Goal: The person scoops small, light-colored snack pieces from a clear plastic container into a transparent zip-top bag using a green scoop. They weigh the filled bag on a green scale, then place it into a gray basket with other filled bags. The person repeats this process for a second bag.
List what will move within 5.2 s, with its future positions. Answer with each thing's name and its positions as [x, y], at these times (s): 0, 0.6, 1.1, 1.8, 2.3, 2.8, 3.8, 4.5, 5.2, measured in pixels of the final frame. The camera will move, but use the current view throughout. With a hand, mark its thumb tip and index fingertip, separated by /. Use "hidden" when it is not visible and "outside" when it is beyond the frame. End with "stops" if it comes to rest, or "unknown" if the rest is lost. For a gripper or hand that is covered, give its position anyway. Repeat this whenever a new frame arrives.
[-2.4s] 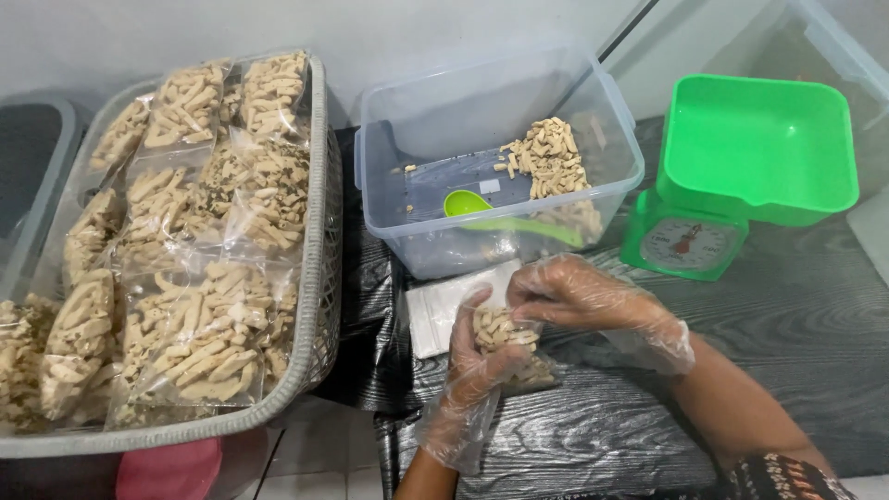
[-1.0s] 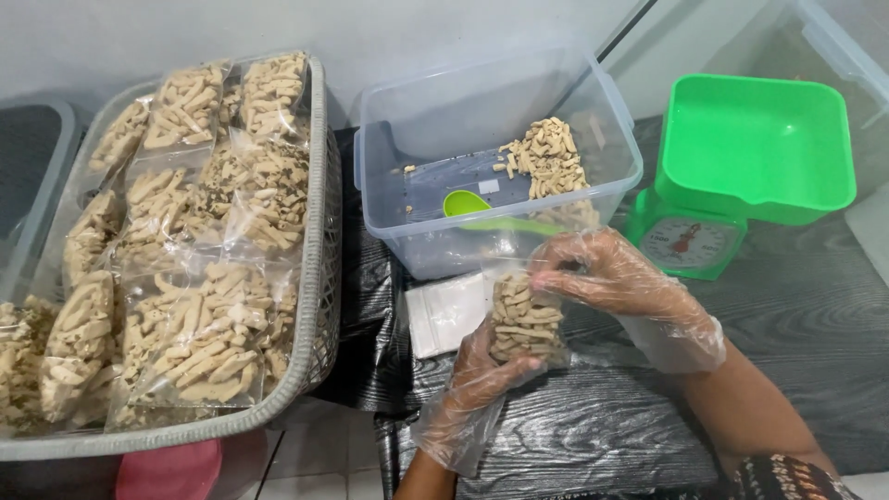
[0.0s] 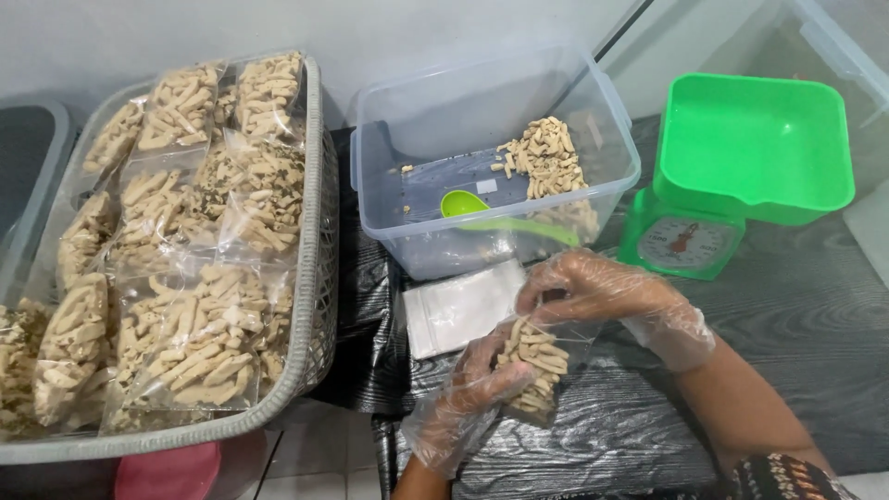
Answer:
clear zip-top bag of snack sticks: [533, 364] [538, 366] [529, 342] [517, 334] [509, 342] [516, 347] [519, 347] [541, 332] [799, 93]
left hand: [532, 367]/[547, 324] [532, 356]/[545, 332] [512, 340]/[520, 311] [505, 330]/[517, 302] [538, 364]/[541, 321] [536, 363]/[534, 328] [538, 369]/[538, 319] [551, 372]/[539, 316] [775, 171]/[748, 78]
right hand: [532, 322]/[522, 314] [535, 322]/[541, 324] [578, 221]/[582, 225] [525, 322]/[516, 302] [528, 339]/[529, 333] [524, 329]/[523, 327] [525, 333]/[531, 332] [562, 300]/[568, 300] outside

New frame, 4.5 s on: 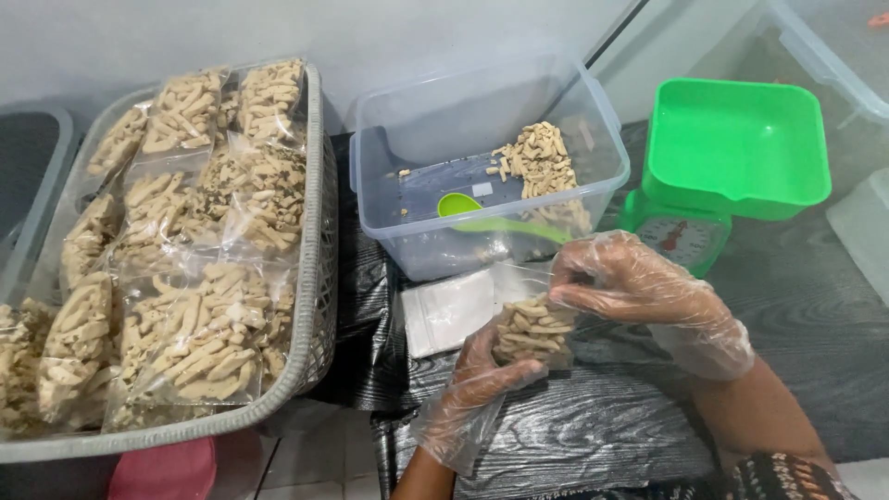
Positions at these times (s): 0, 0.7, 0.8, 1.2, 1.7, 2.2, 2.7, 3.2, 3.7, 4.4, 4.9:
clear zip-top bag of snack sticks: [535, 328] [772, 94] [774, 87] [722, 152] [727, 155] [727, 155] [727, 155] [744, 94] [637, 250] [535, 312] [517, 321]
left hand: [545, 365]/[533, 313] [746, 164]/[719, 79] [767, 151]/[729, 63] [704, 196]/[694, 150] [624, 204]/[628, 172] [535, 194]/[536, 175] [535, 214]/[541, 178] [526, 212]/[538, 182] [522, 209]/[535, 189] [483, 231]/[493, 217] [495, 298]/[487, 276]
right hand: [553, 294]/[560, 294] outside [863, 98]/[854, 87] [775, 170]/[776, 178] [806, 235]/[841, 207] [813, 247]/[842, 235] [783, 197]/[795, 189] [874, 65]/[851, 58] [727, 163]/[708, 165] [548, 259]/[543, 253] [523, 261]/[517, 262]

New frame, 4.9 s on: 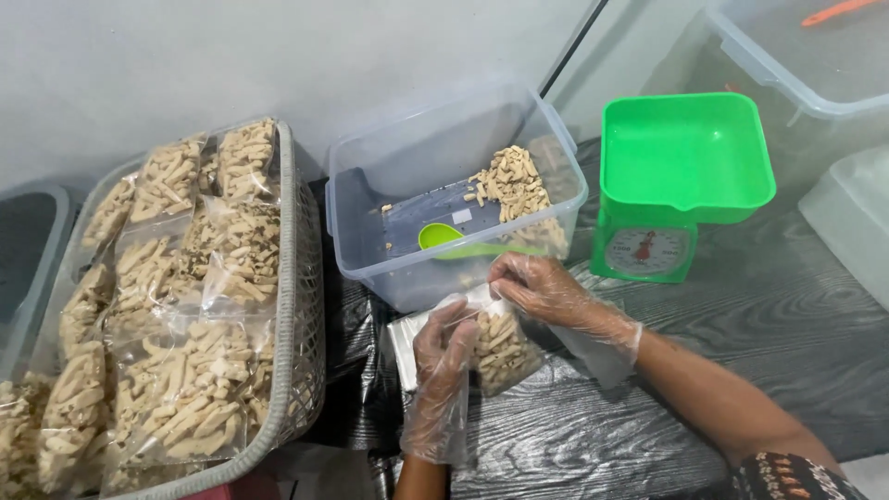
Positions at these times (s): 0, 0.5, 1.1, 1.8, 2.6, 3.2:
clear zip-top bag of snack sticks: [500, 343] [494, 356] [495, 361] [498, 364] [493, 370] [497, 360]
left hand: [471, 323]/[466, 302] [469, 316]/[467, 309] [463, 315]/[472, 330] [463, 317]/[469, 328] [460, 324]/[468, 334] [509, 349]/[470, 298]
right hand: [499, 283]/[493, 285] [495, 301]/[498, 305] [495, 302]/[501, 308] [493, 311]/[495, 313] [492, 321]/[492, 323] [494, 299]/[499, 303]

